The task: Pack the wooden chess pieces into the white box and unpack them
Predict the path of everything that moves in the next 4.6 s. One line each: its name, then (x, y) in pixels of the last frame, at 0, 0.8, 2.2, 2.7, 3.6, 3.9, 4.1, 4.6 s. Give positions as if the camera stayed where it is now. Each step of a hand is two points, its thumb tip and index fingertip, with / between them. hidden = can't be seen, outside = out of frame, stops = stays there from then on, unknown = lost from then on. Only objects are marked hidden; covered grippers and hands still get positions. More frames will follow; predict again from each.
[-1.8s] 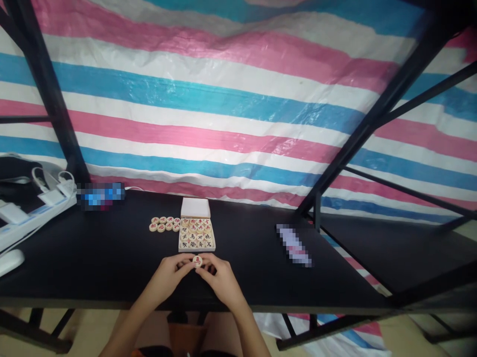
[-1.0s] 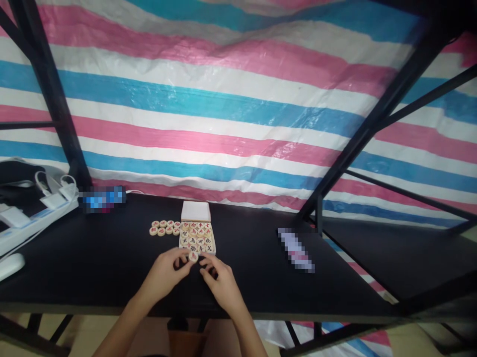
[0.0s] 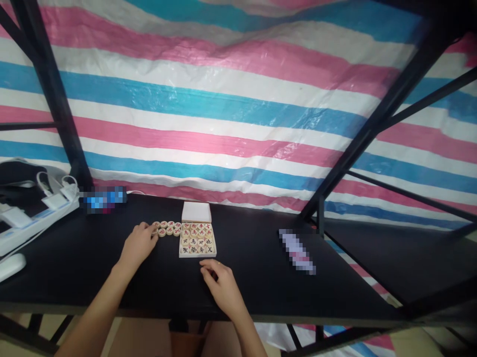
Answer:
round wooden chess piece: (153, 232) (199, 264) (199, 265) (199, 272) (200, 268) (200, 271) (199, 267) (201, 260)
left hand: (157, 233)/(158, 228) (197, 271)/(203, 255) (196, 266)/(198, 259) (197, 264)/(199, 277) (196, 272)/(200, 269) (197, 275)/(201, 276) (197, 271)/(201, 268) (194, 263)/(196, 254)
right hand: (204, 269)/(198, 267) (201, 269)/(197, 265) (203, 269)/(199, 259) (202, 268)/(197, 274) (205, 272)/(200, 269) (205, 271)/(201, 275) (204, 270)/(200, 267) (203, 263)/(203, 257)

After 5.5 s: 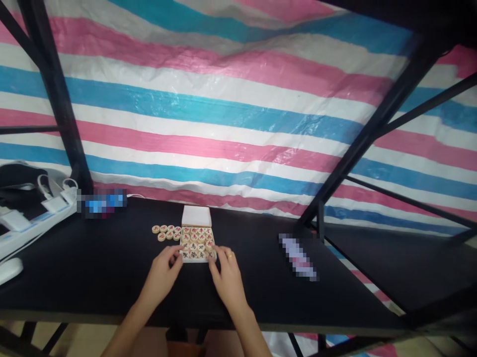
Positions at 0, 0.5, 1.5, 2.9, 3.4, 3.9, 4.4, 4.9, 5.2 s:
round wooden chess piece: (162, 236) (159, 244) (190, 272) (199, 275) (199, 281) (198, 275) (198, 274) (197, 277) (213, 252)
left hand: (179, 253)/(184, 248) (160, 248)/(160, 248) (190, 275)/(194, 265) (192, 280)/(199, 271) (195, 284)/(201, 285) (194, 276)/(196, 266) (192, 273)/(198, 279) (192, 280)/(197, 277) (188, 271)/(192, 258)
right hand: (211, 258)/(209, 249) (199, 278)/(196, 275) (206, 275)/(199, 262) (203, 281)/(200, 278) (205, 283)/(199, 280) (200, 282)/(198, 269) (201, 277)/(198, 281) (201, 282)/(197, 278) (209, 257)/(206, 255)

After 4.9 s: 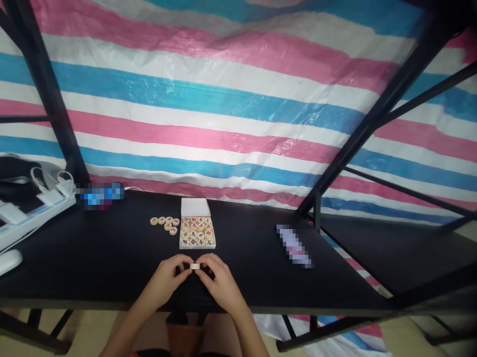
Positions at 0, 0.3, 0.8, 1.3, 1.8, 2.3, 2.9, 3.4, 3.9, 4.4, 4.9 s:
round wooden chess piece: (195, 266) (210, 242) (203, 233) stops
round wooden chess piece: (173, 231) (173, 231) (173, 231) (173, 231) (173, 231) (176, 232) (179, 258) (192, 268) (192, 263) stops
left hand: (190, 269)/(195, 266) (186, 260)/(190, 248) (187, 265)/(194, 257) (187, 266)/(194, 259) (171, 240)/(175, 234) (171, 240)/(177, 232) (178, 260)/(180, 262) (190, 271)/(194, 267) (192, 267)/(194, 267) (191, 266)/(196, 259) (193, 269)/(197, 264)
right hand: (199, 271)/(195, 267) (206, 247)/(204, 245) (206, 232)/(206, 234) (211, 239)/(207, 237) (211, 259)/(206, 256) (212, 259)/(207, 255) (198, 264)/(193, 261) (196, 268)/(192, 265) (195, 267)/(192, 265) (197, 265)/(192, 258) (199, 262)/(192, 262)

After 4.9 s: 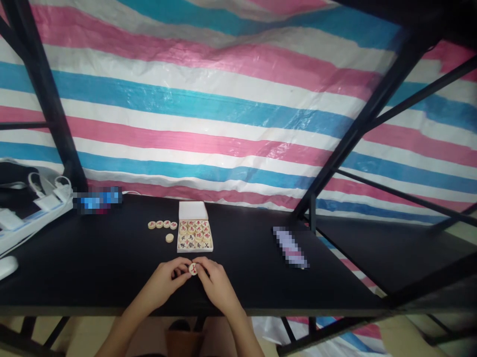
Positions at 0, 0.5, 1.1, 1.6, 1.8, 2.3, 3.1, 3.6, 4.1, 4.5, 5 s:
round wooden chess piece: (193, 269) (192, 269) (190, 241) (189, 238) stops
round wooden chess piece: (169, 238) (169, 238) (169, 238) (169, 238) (169, 237) (176, 267) (193, 259) stops
left hand: (191, 272)/(195, 268) (189, 274)/(194, 269) (179, 264)/(185, 258) (169, 250)/(174, 246) (167, 239)/(171, 229) (173, 269)/(174, 268) (193, 263)/(193, 276) (189, 261)/(193, 265) (195, 267)/(197, 270) (193, 265)/(193, 277) (191, 263)/(196, 265)
right hand: (197, 265)/(190, 265) (193, 274)/(189, 266) (193, 248)/(190, 236) (195, 243)/(192, 240) (196, 261)/(188, 259) (191, 271)/(186, 263) (196, 260)/(191, 257) (194, 266)/(190, 255) (198, 264)/(192, 252) (196, 266)/(191, 257) (196, 264)/(192, 257)

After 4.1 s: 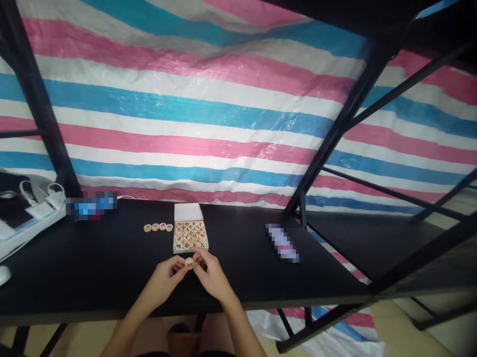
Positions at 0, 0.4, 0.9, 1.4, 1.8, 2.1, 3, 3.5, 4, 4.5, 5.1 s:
round wooden chess piece: (189, 263) (188, 259) (189, 261) (191, 263) (188, 260) (190, 256) (178, 238) stops
round wooden chess piece: (148, 228) (148, 228) (148, 228) (148, 228) (148, 228) (148, 228) (148, 228) (147, 228) (181, 257) (190, 258) (191, 257)
left hand: (191, 266)/(193, 269) (189, 264)/(189, 276) (187, 262)/(192, 264) (190, 267)/(191, 265) (186, 262)/(189, 262) (187, 259)/(188, 254) (181, 241)/(184, 239) (150, 229)/(153, 224) (183, 260)/(188, 252) (189, 264)/(193, 253) (188, 261)/(194, 253)
right hand: (193, 262)/(188, 252) (192, 264)/(187, 257) (192, 263)/(188, 257) (194, 264)/(189, 265) (191, 265)/(189, 258) (191, 260)/(189, 256) (196, 259)/(191, 255) (197, 258)/(191, 255) (193, 257)/(188, 257) (195, 256)/(188, 253) (195, 259)/(191, 257)

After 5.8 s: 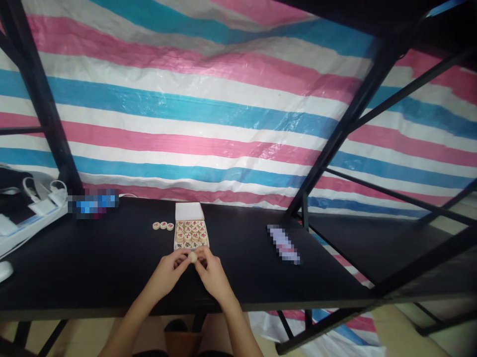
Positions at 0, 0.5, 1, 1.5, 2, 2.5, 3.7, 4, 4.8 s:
left hand: (191, 259)/(195, 256) (191, 259)/(196, 252) (191, 262)/(189, 263) (191, 262)/(191, 254) (186, 255)/(188, 260) (186, 255)/(185, 255) (187, 262)/(191, 262) (189, 262)/(192, 260) (187, 259)/(193, 250)

